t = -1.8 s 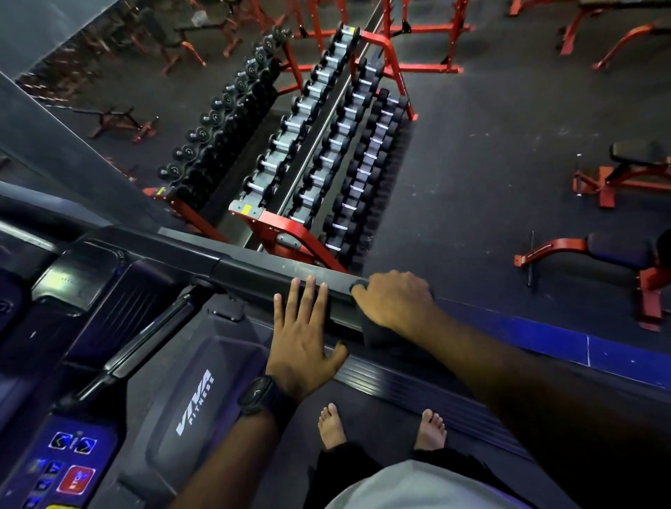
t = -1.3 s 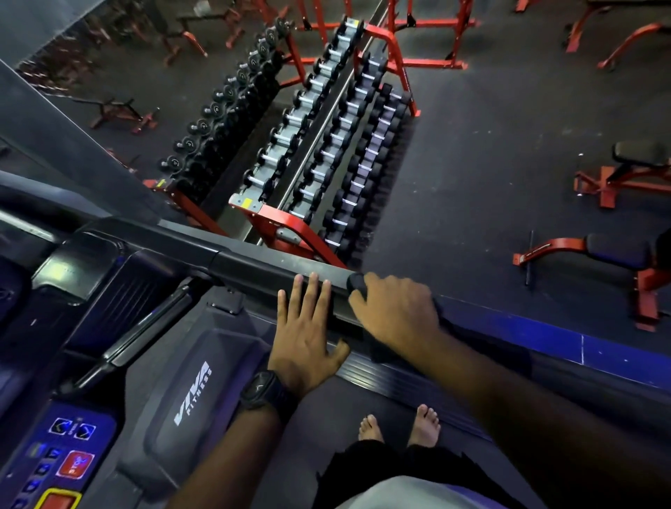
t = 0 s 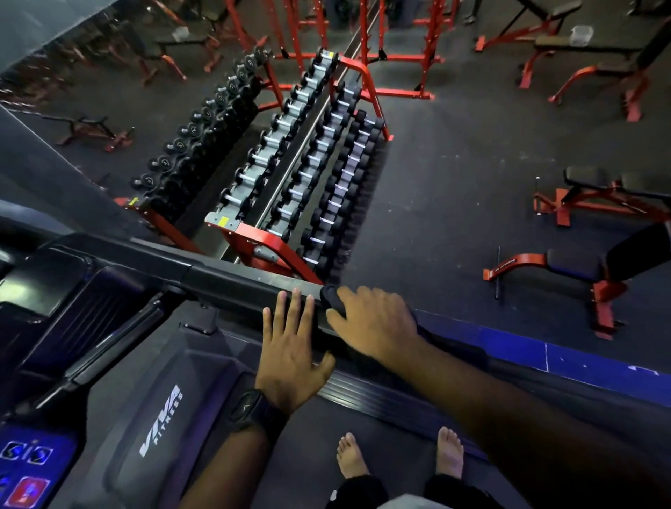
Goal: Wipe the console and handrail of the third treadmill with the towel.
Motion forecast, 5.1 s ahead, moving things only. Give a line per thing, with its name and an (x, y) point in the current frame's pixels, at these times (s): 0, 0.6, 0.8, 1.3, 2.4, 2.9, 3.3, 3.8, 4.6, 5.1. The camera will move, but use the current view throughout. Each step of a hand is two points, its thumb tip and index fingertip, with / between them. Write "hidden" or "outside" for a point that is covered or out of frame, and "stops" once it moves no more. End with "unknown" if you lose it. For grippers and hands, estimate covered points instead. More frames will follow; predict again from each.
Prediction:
dark folded towel: (363, 319) (384, 331) (380, 327) (396, 332) (414, 337) (423, 342) (426, 345) (431, 343) (453, 349) (456, 354)
left hand: (330, 355)/(308, 298) (345, 361)/(323, 300) (349, 360)/(327, 301) (358, 360)/(335, 299) (378, 365)/(358, 303) (386, 354)/(366, 306) (389, 347)/(370, 308) (396, 350)/(374, 312) (401, 350)/(380, 312) (407, 352)/(389, 313)
right hand: (329, 306)/(344, 298) (357, 299)/(369, 302) (352, 298)/(367, 305) (368, 299)/(382, 306) (392, 304)/(411, 312) (392, 310)/(401, 316) (391, 313)/(400, 314) (403, 309)/(415, 319) (427, 312)/(439, 321) (421, 333)/(435, 326)

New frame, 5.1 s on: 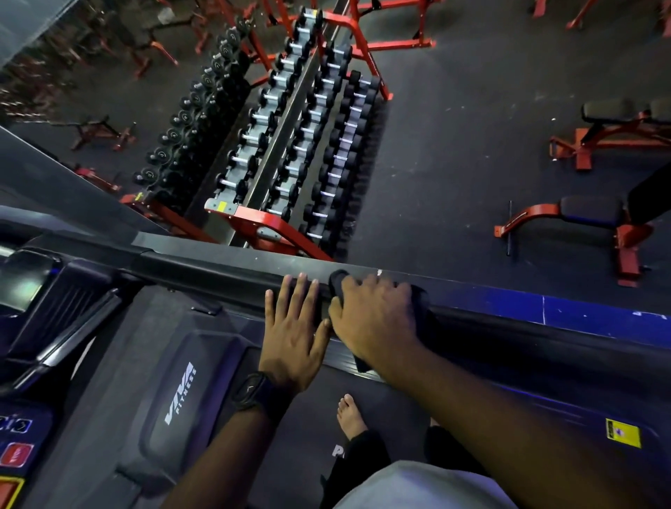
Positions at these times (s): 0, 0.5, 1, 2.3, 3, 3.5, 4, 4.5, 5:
dark folded towel: (375, 315) (375, 316) (372, 318) (348, 340) (335, 334) (331, 335) (324, 332) (334, 336) (287, 322)
left hand: (325, 317)/(314, 281) (325, 318)/(315, 283) (327, 327)/(335, 288) (326, 317)/(366, 311) (313, 320)/(357, 311) (302, 315)/(345, 307) (296, 311)/(337, 306) (290, 312)/(331, 303) (272, 304)/(309, 297)
right hand: (337, 297)/(359, 290) (341, 285)/(365, 286) (328, 310)/(362, 279) (352, 327)/(402, 354) (345, 329)/(380, 349) (347, 336)/(378, 353) (328, 326)/(367, 346) (346, 334)/(373, 352) (287, 318)/(330, 334)

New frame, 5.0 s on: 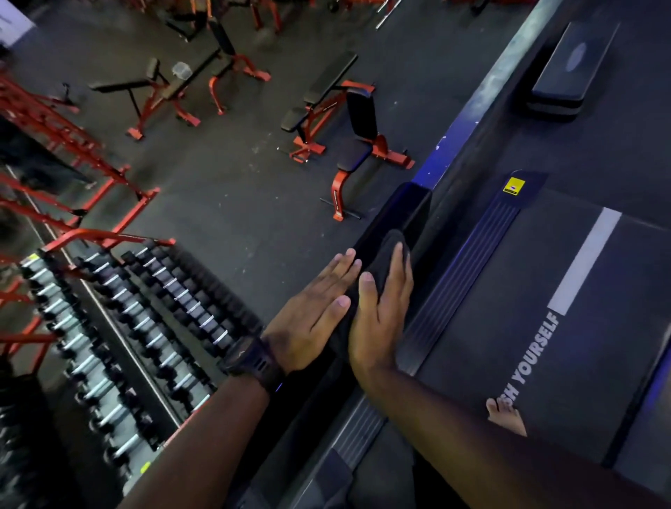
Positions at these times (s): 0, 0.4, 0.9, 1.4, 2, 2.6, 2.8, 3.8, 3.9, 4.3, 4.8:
dark folded towel: (372, 285) (366, 300) (355, 337) (344, 330) (331, 365) (330, 377) (319, 369) (296, 417) (303, 397) (302, 388) (290, 430)
left hand: (346, 293)/(353, 262) (340, 304)/(348, 269) (334, 314)/(343, 279) (326, 324)/(336, 286) (318, 339)/(328, 299) (304, 353)/(312, 315) (299, 360)/(306, 322) (270, 404)/(278, 359) (265, 407)/(274, 362) (258, 415)/(268, 370) (248, 429)/(258, 382)
right hand: (370, 274)/(402, 243) (370, 288)/(402, 260) (363, 310)/(392, 292) (343, 325)/(377, 291) (334, 342)/(369, 315) (332, 353)/(363, 331) (317, 361)/(351, 326) (287, 409)/(327, 370) (298, 386)/(335, 353) (293, 380)/(333, 346) (286, 412)/(328, 379)

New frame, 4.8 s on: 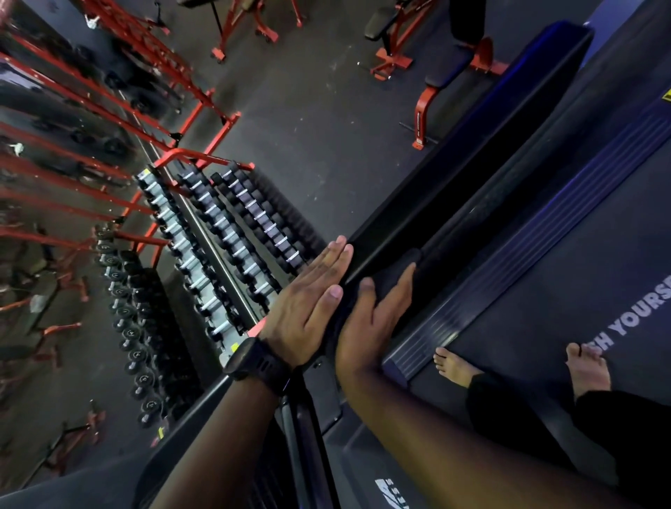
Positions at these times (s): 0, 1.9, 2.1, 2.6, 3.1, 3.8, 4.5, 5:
dark folded towel: (372, 297) (333, 362) (312, 373) (268, 493) (304, 502) (300, 443) (285, 457) (430, 151)
left hand: (337, 280)/(346, 246) (299, 371)/(288, 331) (287, 418)/(269, 384) outside/(256, 508) outside outside (235, 488)/(237, 458) (397, 107)/(378, 111)
right hand: (371, 278)/(413, 260) (309, 361)/(334, 317) (298, 383)/(302, 326) outside/(237, 474) outside (260, 480)/(269, 452) (250, 411)/(253, 341) (432, 54)/(429, 77)

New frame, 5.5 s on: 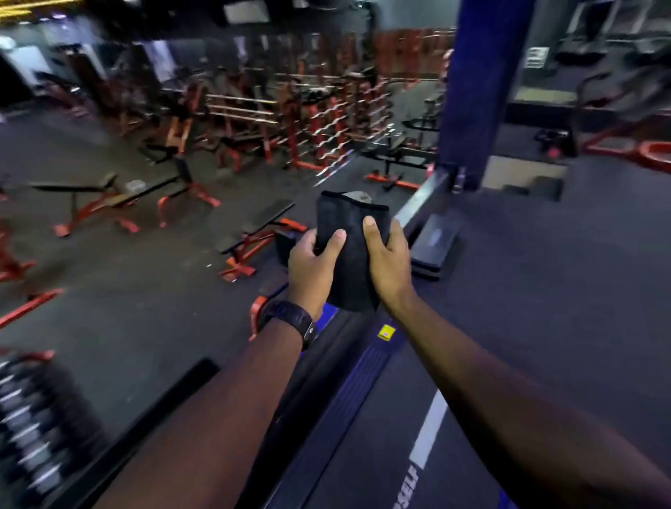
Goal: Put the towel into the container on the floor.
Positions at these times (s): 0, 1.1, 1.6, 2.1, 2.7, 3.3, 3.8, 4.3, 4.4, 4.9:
dark folded towel: (352, 250) (608, 122) (667, 110) (661, 155) outside outside outside outside outside outside
left hand: (341, 231)/(341, 235) (613, 98)/(603, 107) (669, 92)/(667, 98) (664, 141)/(664, 146) outside outside outside outside outside outside
right hand: (366, 215)/(365, 229) (641, 99)/(630, 115) outside outside outside outside outside outside outside outside

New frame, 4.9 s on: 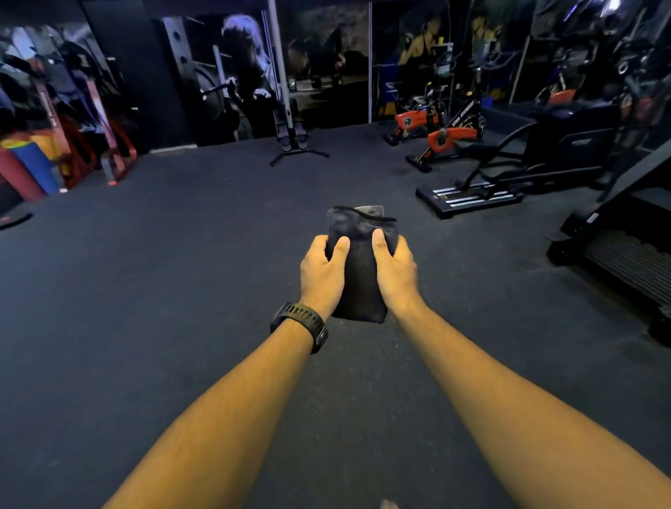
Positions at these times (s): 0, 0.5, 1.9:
dark folded towel: (361, 262) (353, 192) (379, 239)
left hand: (343, 237)/(345, 249) (345, 173)/(345, 182) (380, 232)/(379, 236)
right hand: (378, 232)/(374, 240) (364, 175)/(364, 185) (390, 236)/(388, 243)

